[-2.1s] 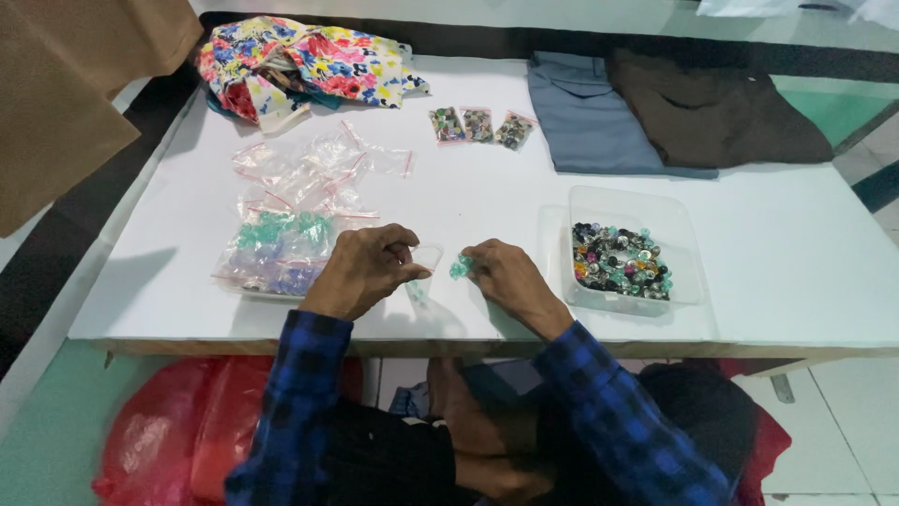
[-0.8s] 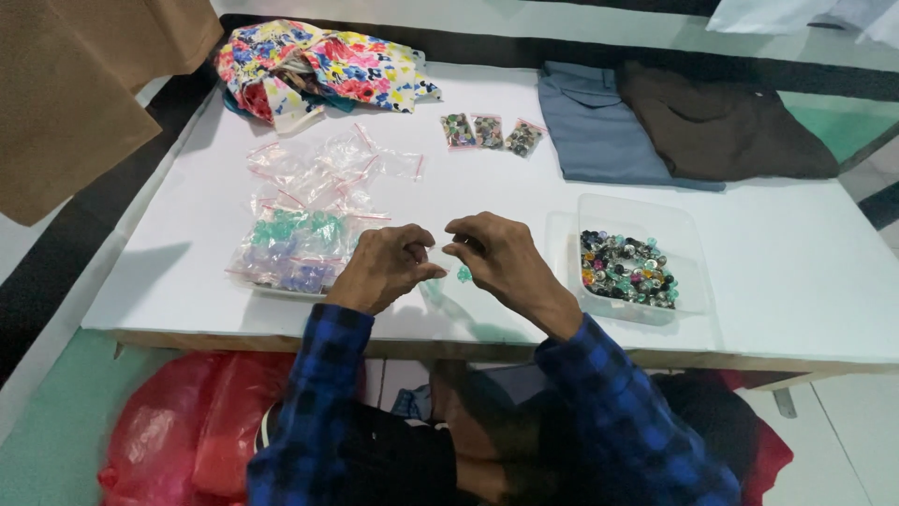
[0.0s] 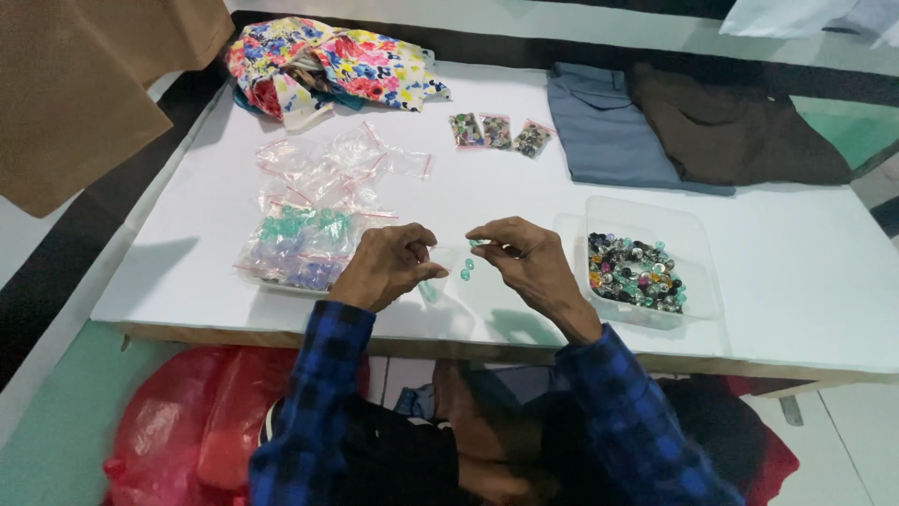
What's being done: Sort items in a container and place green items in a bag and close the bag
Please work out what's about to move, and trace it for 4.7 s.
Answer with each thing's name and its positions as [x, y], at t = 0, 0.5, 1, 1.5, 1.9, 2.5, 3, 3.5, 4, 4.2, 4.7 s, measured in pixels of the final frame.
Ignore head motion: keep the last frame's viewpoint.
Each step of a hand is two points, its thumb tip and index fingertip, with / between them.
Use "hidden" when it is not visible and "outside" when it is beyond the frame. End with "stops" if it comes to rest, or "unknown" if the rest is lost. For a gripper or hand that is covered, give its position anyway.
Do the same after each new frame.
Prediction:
small clear zip bag: [434, 271] [436, 271] [436, 271] [440, 273] [463, 280] [463, 257] [472, 249] [475, 242] [386, 232] [355, 222] [352, 230]
few translucent green buttons: [466, 270] [472, 269] [477, 242] hidden hidden hidden hidden hidden hidden hidden hidden
left hand: [441, 273]/[437, 247] [439, 271]/[433, 243] [440, 272]/[434, 245] [452, 269]/[435, 244] [467, 256]/[444, 246] [449, 230]/[442, 229] [446, 227]/[436, 228] [448, 239]/[442, 237] [368, 258]/[331, 245] [334, 255]/[302, 246] [351, 286]/[302, 267]
right hand: [474, 249]/[467, 231] [468, 270]/[465, 250] [475, 248]/[468, 233] [442, 287]/[465, 218] [466, 280]/[454, 230] [477, 257]/[483, 234] [491, 252]/[494, 234] [490, 246]/[494, 239] [404, 210]/[409, 202] [359, 195]/[364, 189] [360, 208]/[365, 205]

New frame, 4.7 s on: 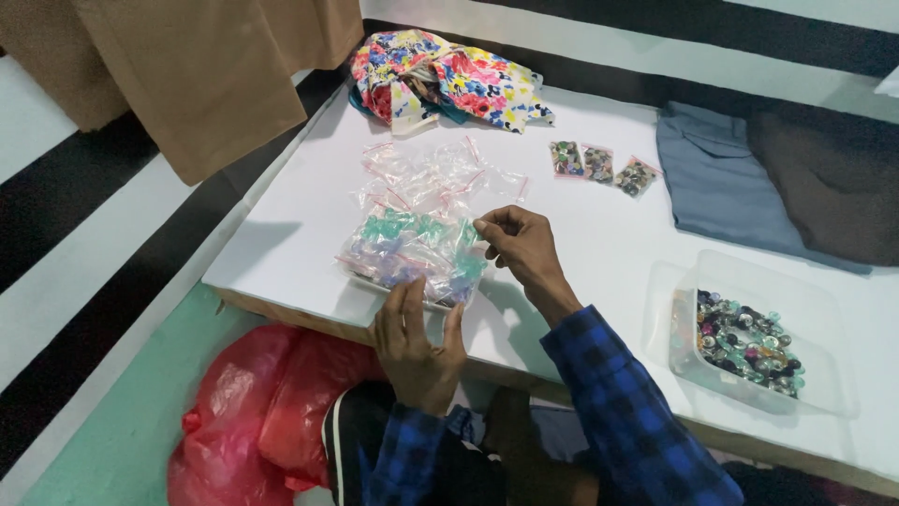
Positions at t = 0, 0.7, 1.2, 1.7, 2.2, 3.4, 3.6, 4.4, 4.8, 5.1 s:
left hand: [461, 302]/[424, 276] [472, 269]/[454, 242] [468, 273]/[450, 253] [469, 276]/[452, 255] [447, 276]/[429, 244] [683, 317]/[722, 291] [679, 323]/[716, 299] [687, 316]/[719, 312] [701, 293]/[725, 280] [710, 306]/[726, 284]
right hand: [477, 227]/[479, 225] [482, 225]/[482, 215] [494, 256]/[501, 243] [499, 225]/[497, 209] [448, 264]/[450, 223] [763, 364]/[720, 362] [757, 346]/[715, 341] [761, 343]/[744, 343] [733, 312]/[714, 304] [761, 312]/[742, 305]

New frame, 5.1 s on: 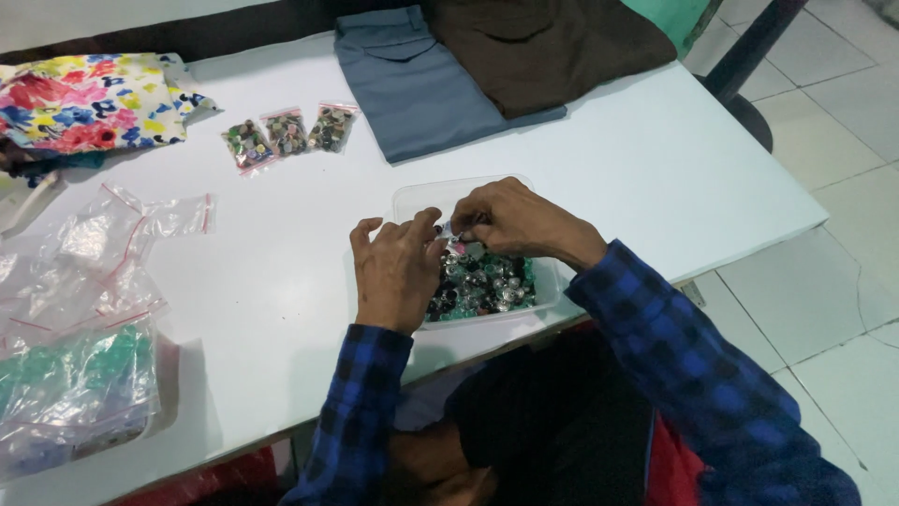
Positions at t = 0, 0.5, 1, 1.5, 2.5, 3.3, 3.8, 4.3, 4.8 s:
few translucent green buttons: hidden hidden hidden hidden hidden [332, 315] [336, 323] [336, 325] [339, 336]
left hand: [437, 244]/[438, 216] [427, 242]/[441, 221] [460, 248]/[464, 236] [461, 239]/[463, 226] [456, 246]/[456, 235] [314, 312]/[299, 307] [314, 345]/[306, 326] [317, 347]/[309, 325] [321, 347]/[311, 319]
right hand: [467, 234]/[454, 232] [478, 254]/[471, 255] [471, 245]/[459, 242] [488, 224]/[480, 221] [490, 259]/[485, 251] [328, 334]/[319, 327] [318, 344]/[309, 315] [321, 348]/[309, 317] [317, 355]/[305, 317]

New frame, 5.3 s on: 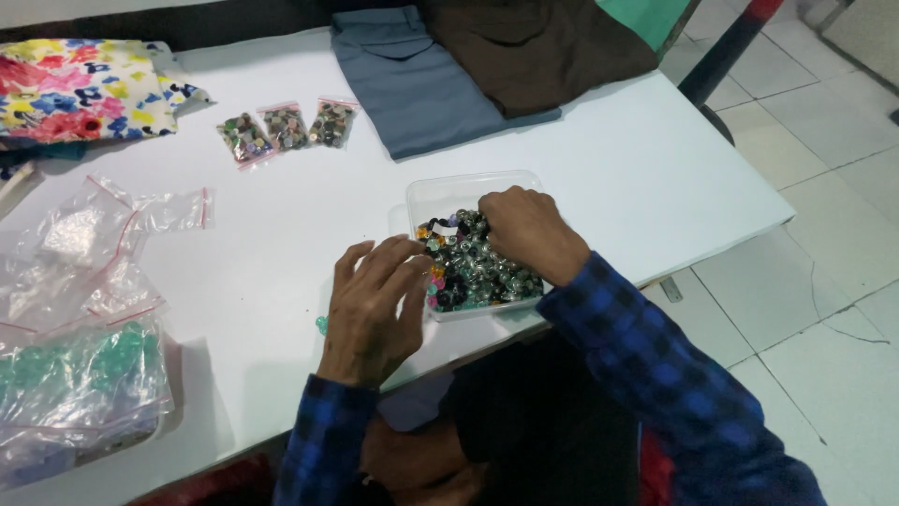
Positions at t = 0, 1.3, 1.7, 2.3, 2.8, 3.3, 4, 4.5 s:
left hand: [425, 279]/[434, 266] [452, 238]/[459, 217] [463, 241]/[463, 223] [459, 239]/[461, 226] [461, 239]/[462, 227] [470, 240]/[467, 222] [464, 236]/[465, 226] [472, 227]/[475, 219]
right hand: [496, 230]/[495, 222] [490, 220]/[486, 224] [479, 226]/[472, 239] [504, 206]/[493, 211] [496, 219]/[491, 219] [478, 227]/[465, 225] [507, 222]/[498, 218] [504, 213]/[492, 204]

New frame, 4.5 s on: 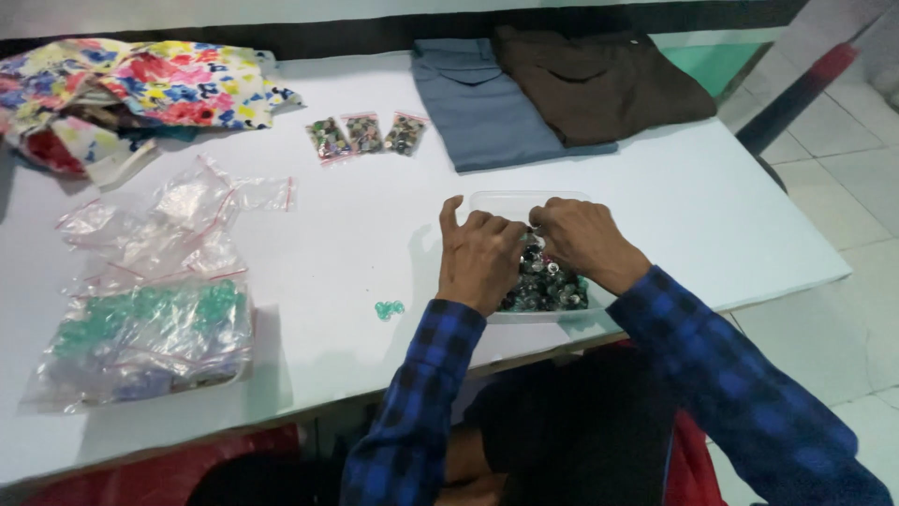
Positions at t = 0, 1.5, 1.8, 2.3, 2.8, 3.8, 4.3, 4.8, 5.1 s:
left hand: [519, 239]/[523, 233] [369, 337]/[361, 308] [370, 338]/[359, 308] [369, 335]/[362, 313] [375, 324]/[362, 300] [490, 288]/[512, 281] [506, 286]/[528, 279] [504, 265]/[514, 258] [518, 267]/[520, 244]
right hand: [549, 231]/[538, 222] [385, 334]/[391, 295] [386, 337]/[393, 298] [386, 335]/[389, 299] [407, 342]/[404, 305] [564, 269]/[556, 267] [564, 279]/[542, 275] [553, 269]/[542, 262] [549, 250]/[534, 237]

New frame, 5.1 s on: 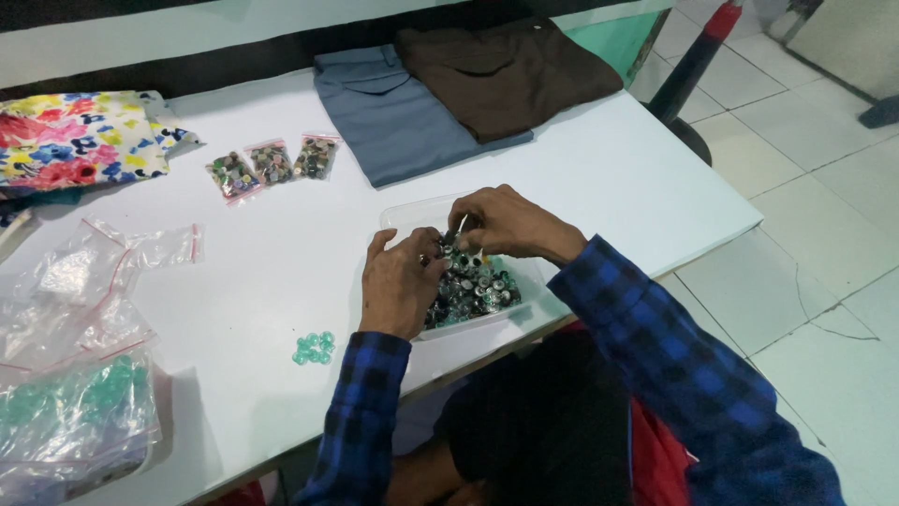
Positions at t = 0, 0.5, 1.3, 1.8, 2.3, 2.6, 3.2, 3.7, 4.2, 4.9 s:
few translucent green buttons: hidden hidden hidden hidden hidden hidden hidden [372, 261] [313, 350] [312, 357]
translucent green button: hidden hidden hidden hidden hidden hidden hidden [345, 264] [286, 357] [293, 366]
left hand: [438, 264]/[436, 240] [440, 267]/[445, 257] [435, 261]/[441, 252] [435, 260]/[442, 249] [437, 261]/[444, 250] [435, 264]/[440, 240] [439, 247]/[448, 225] [352, 268]/[338, 261] [288, 362]/[281, 357] [299, 372]/[290, 363]
right hand: [461, 242]/[447, 231] [450, 248]/[428, 242] [472, 253]/[462, 252] [467, 259]/[458, 258] [458, 227]/[448, 225] [460, 246]/[442, 235] [452, 246]/[440, 235] [379, 266]/[363, 252] [318, 354]/[305, 346] [313, 362]/[304, 349]

